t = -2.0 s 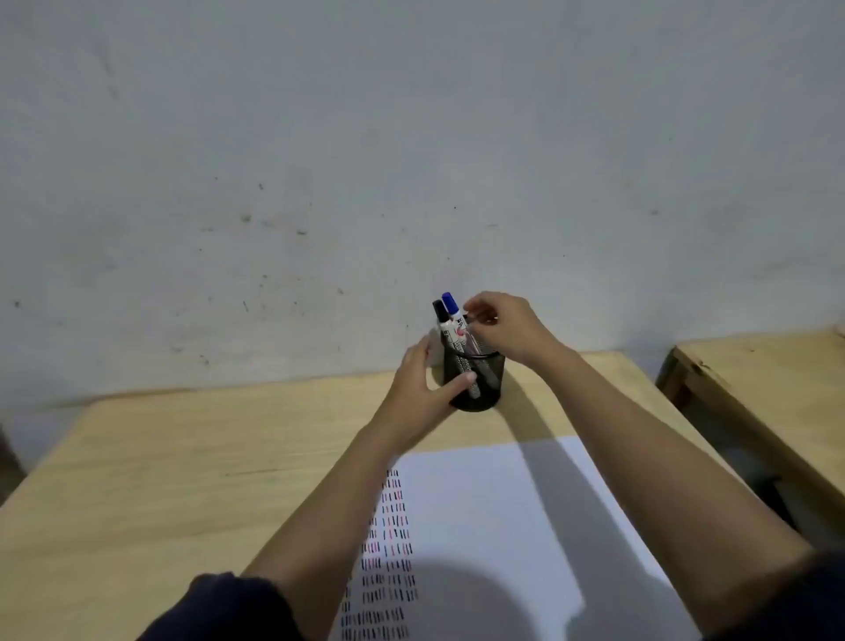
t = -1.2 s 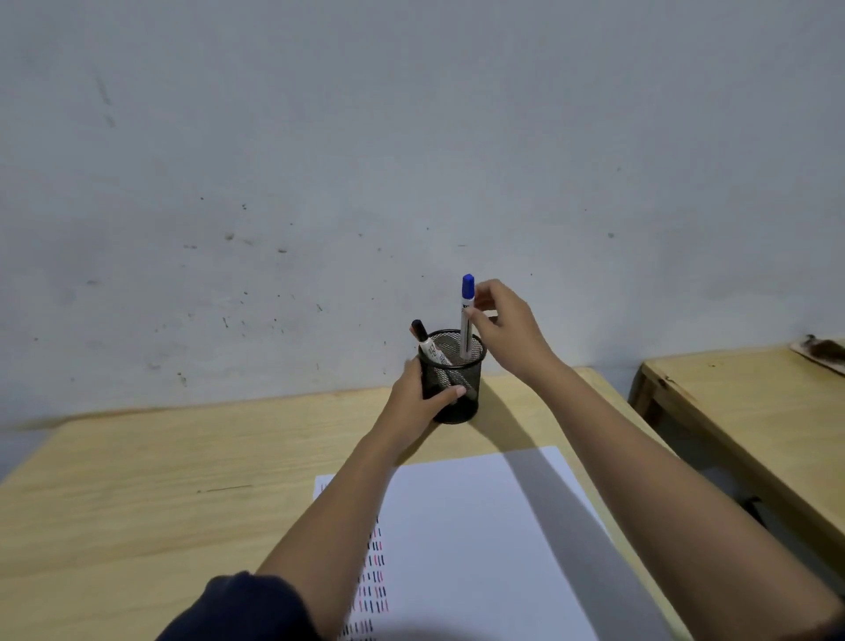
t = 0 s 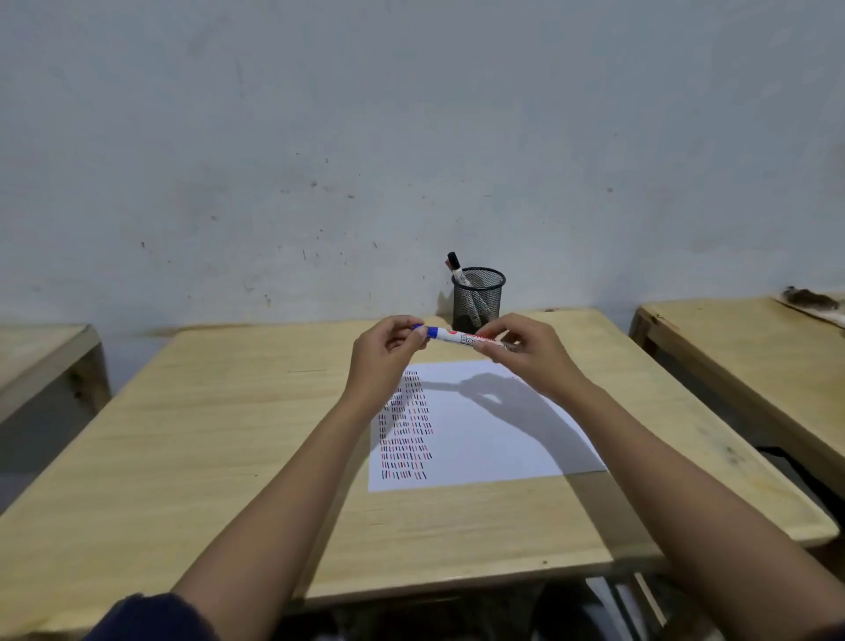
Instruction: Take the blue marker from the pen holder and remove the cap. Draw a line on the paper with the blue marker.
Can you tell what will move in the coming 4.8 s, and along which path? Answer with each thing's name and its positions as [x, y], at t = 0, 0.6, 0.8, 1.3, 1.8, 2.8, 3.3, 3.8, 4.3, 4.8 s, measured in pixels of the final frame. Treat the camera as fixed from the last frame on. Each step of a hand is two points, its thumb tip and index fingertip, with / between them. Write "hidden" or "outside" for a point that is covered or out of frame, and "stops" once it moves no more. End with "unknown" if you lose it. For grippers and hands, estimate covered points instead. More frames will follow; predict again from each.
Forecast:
blue marker: [462, 338] [454, 331] [456, 331] [461, 322] [470, 331] [469, 413] [463, 413] [482, 398] [478, 330] [474, 323]
blue marker cap: [428, 332] [406, 340] [407, 339] [350, 357] [357, 358] [358, 366] [358, 366] [358, 366] [357, 358] [402, 323]
left hand: [421, 332]/[424, 326] [398, 338]/[408, 338] [398, 342]/[408, 337] [343, 351]/[348, 361] [360, 364]/[355, 370] [401, 423]/[382, 391] [399, 422]/[383, 393] [385, 403]/[366, 377] [363, 355]/[363, 353] [400, 322]/[398, 317]
right hand: [477, 347]/[476, 340] [448, 329]/[445, 326] [445, 332]/[444, 326] [455, 323]/[450, 320] [448, 340]/[452, 336] [439, 428]/[449, 433] [434, 427]/[442, 430] [443, 399]/[450, 404] [451, 336]/[454, 327] [445, 331]/[448, 319]

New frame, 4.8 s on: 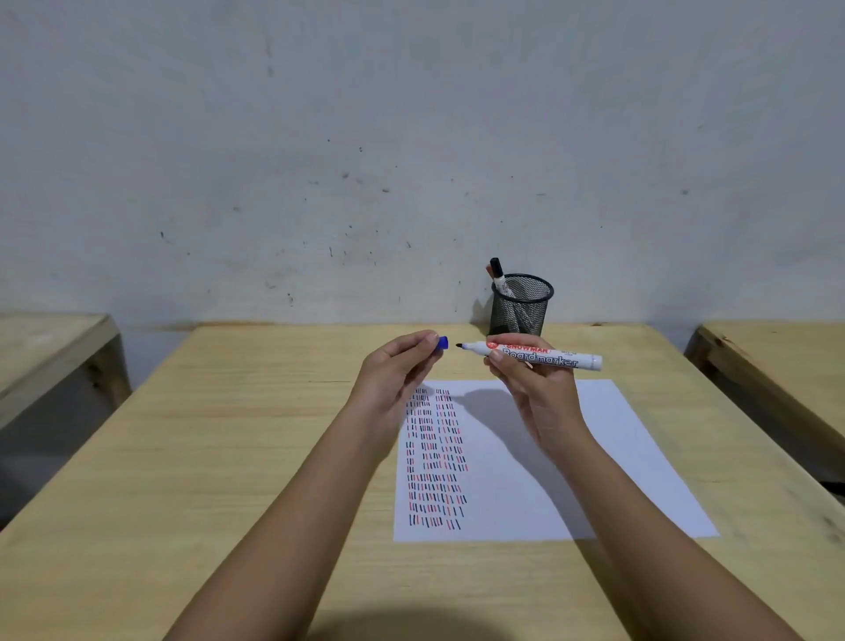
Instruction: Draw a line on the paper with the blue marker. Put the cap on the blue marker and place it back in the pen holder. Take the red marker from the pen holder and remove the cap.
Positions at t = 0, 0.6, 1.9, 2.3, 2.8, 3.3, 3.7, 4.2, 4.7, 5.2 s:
blue marker: [531, 355] [534, 361] [561, 249] [532, 274] [513, 282] [511, 269] [511, 269] hidden hidden hidden
red marker: hidden hidden hidden hidden [500, 292] [500, 292] [517, 286] [553, 242] [529, 347] [481, 357]
blue marker cap: [441, 344] [470, 354] [575, 226] [527, 251] [496, 262] stops
red marker cap: [490, 271] [490, 271] [490, 271] [490, 271] [490, 271] [490, 271] [509, 255] [558, 203] [516, 338] [418, 349]
left hand: [437, 340]/[435, 335] [467, 351]/[469, 344] [516, 333]/[484, 311] [537, 325]/[514, 293] [532, 325]/[513, 297] [529, 326]/[510, 297] [536, 322]/[515, 289] [517, 307]/[506, 291] [512, 333]/[516, 322] [410, 353]/[415, 337]
right hand: [490, 356]/[495, 343] [487, 363]/[494, 350] [546, 265]/[557, 258] [525, 280]/[528, 276] [517, 287]/[523, 276] [517, 294]/[504, 288] [515, 282]/[512, 276] [552, 236]/[554, 225] [531, 352]/[527, 346] [492, 370]/[503, 354]

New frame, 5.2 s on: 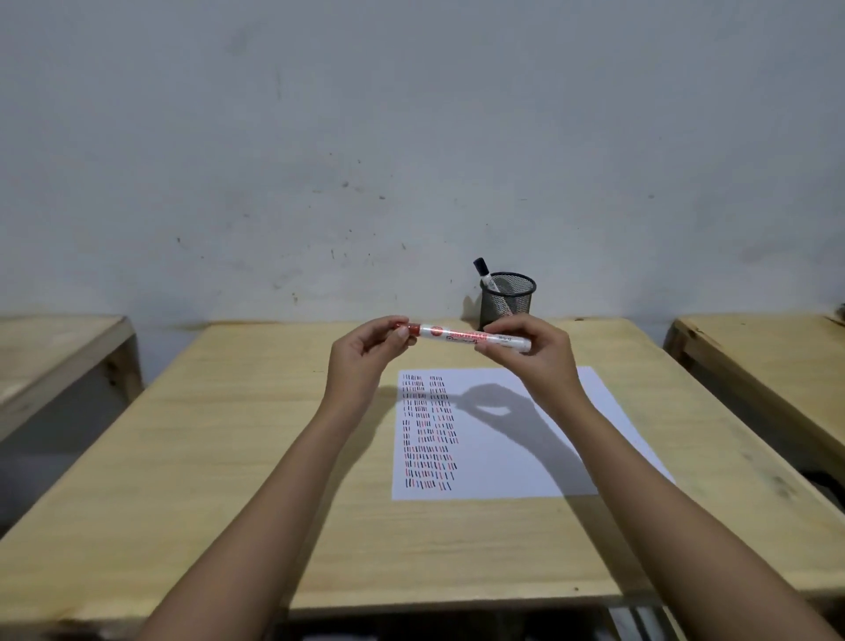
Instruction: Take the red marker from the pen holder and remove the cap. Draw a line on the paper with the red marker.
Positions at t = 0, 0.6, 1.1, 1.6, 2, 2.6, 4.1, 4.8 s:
red marker: [466, 337] [449, 343] [481, 334] [501, 339] [511, 371] [502, 423] [518, 359] [501, 332]
red marker cap: [411, 329] [392, 348] [367, 363] [385, 362] [386, 369] [386, 369] [386, 369] [424, 327]
left hand: [405, 335]/[408, 321] [388, 347]/[398, 345] [371, 359]/[371, 368] [395, 366]/[383, 371] [409, 397]/[390, 378] [422, 438]/[406, 405] [396, 371]/[380, 348] [423, 328]/[424, 322]
right hand: [476, 349]/[485, 334] [427, 349]/[431, 339] [462, 333]/[466, 331] [469, 342]/[477, 339] [475, 377]/[482, 382] [474, 436]/[476, 441] [480, 363]/[482, 357] [470, 328]/[469, 320]

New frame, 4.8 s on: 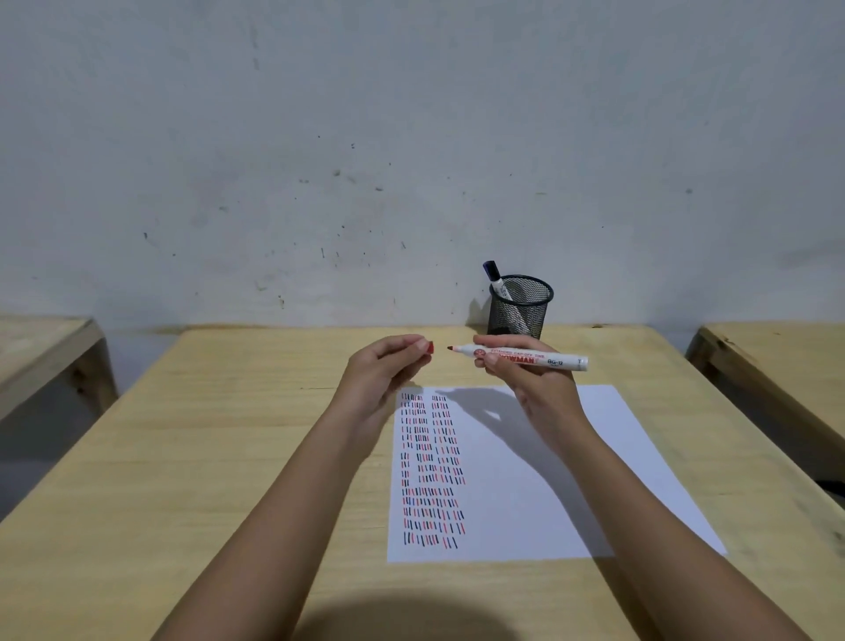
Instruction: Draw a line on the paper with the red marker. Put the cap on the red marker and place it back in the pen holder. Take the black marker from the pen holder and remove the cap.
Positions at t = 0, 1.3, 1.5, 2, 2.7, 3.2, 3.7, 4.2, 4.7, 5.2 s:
red marker: [519, 357] [492, 337] [526, 311] [565, 228] [541, 264] [529, 289] stops
black marker: [506, 297] [506, 297] [506, 297] [506, 297] [506, 297] [506, 297] [501, 297] [516, 282] [566, 271] [523, 396]
red marker cap: [428, 348] [457, 306] [497, 258] [565, 184] [539, 234] [523, 262] stops
black marker cap: [491, 270] [491, 270] [491, 270] [491, 270] [491, 270] [491, 270] [491, 271] [517, 246] [580, 226] [507, 379]
left hand: [426, 348]/[427, 340] [462, 304]/[458, 288] [502, 257]/[499, 242] [506, 314]/[494, 306] [531, 329]/[512, 298] [530, 329]/[510, 300] [529, 329]/[508, 298] [531, 329]/[511, 304] [523, 316]/[507, 300] [509, 366]/[515, 363]
right hand: [483, 354]/[480, 341] [512, 368]/[512, 349] [521, 335]/[516, 311] [554, 249]/[558, 235] [532, 277]/[537, 271] [523, 274]/[531, 254] [496, 286]/[499, 278] [516, 258]/[516, 257] [574, 244]/[576, 240] [513, 387]/[515, 386]

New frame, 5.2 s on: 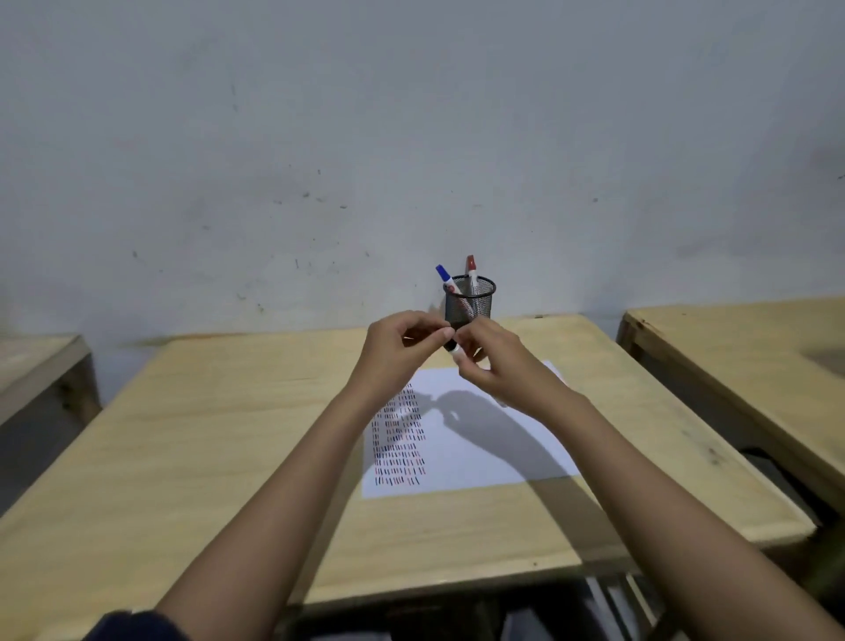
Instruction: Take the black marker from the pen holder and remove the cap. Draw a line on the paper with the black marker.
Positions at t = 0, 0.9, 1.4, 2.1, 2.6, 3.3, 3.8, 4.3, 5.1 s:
black marker: [466, 362] [448, 345] [434, 347] [433, 342] [423, 354] [457, 349] [458, 348] [475, 407] [476, 414]
black marker cap: [449, 344] [396, 362] [385, 358] [380, 355] [368, 370] [359, 374] [353, 376] [351, 384] [351, 384]
left hand: [449, 333]/[454, 330] [402, 371]/[401, 351] [378, 361]/[385, 349] [373, 358]/[381, 347] [364, 373]/[374, 369] [348, 378]/[351, 375] [350, 375]/[323, 371] [368, 438]/[350, 459] [366, 438]/[354, 440]
right hand: [455, 351]/[458, 351] [461, 338]/[460, 332] [447, 340]/[441, 339] [426, 348]/[430, 340] [413, 361]/[415, 347] [444, 355]/[448, 342] [444, 351]/[445, 345] [445, 417]/[455, 409] [442, 425]/[449, 422]

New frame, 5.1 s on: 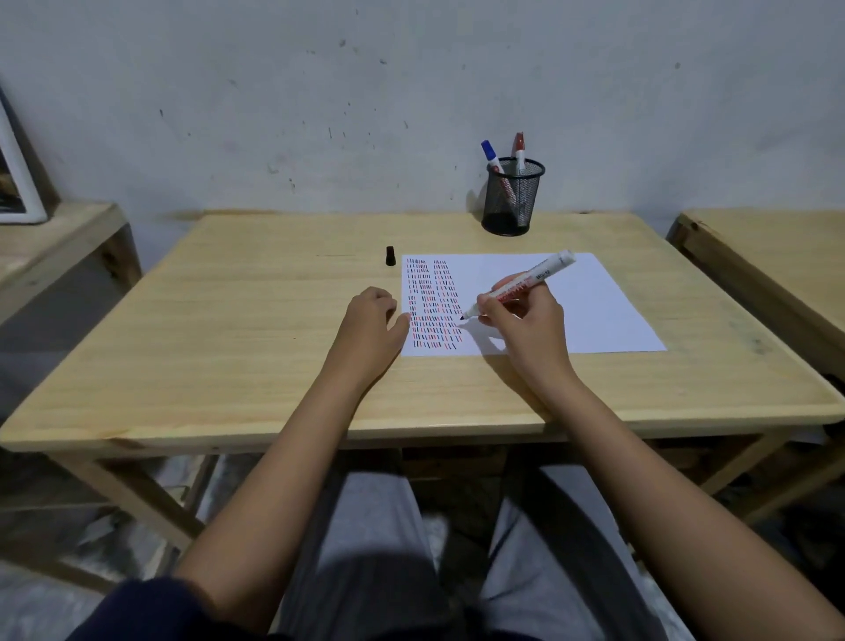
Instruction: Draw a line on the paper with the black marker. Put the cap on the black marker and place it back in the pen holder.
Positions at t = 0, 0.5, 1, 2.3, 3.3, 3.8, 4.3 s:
black marker: [519, 284] [508, 289] [507, 291] [521, 208] [514, 196] [511, 201] [472, 200]
black marker cap: [389, 255] [389, 255] [389, 255] [389, 245] [459, 197] [459, 207] [438, 179]
left hand: [404, 306]/[391, 310] [406, 306]/[394, 306] [407, 306]/[393, 307] [402, 247]/[395, 244] [457, 204]/[459, 192] [464, 210]/[459, 205] [435, 186]/[432, 172]
right hand: [484, 292]/[491, 289] [474, 298]/[484, 294] [474, 300]/[482, 299] [491, 211]/[498, 204] [483, 202]/[490, 191] [478, 210]/[485, 203] [493, 217]/[494, 202]

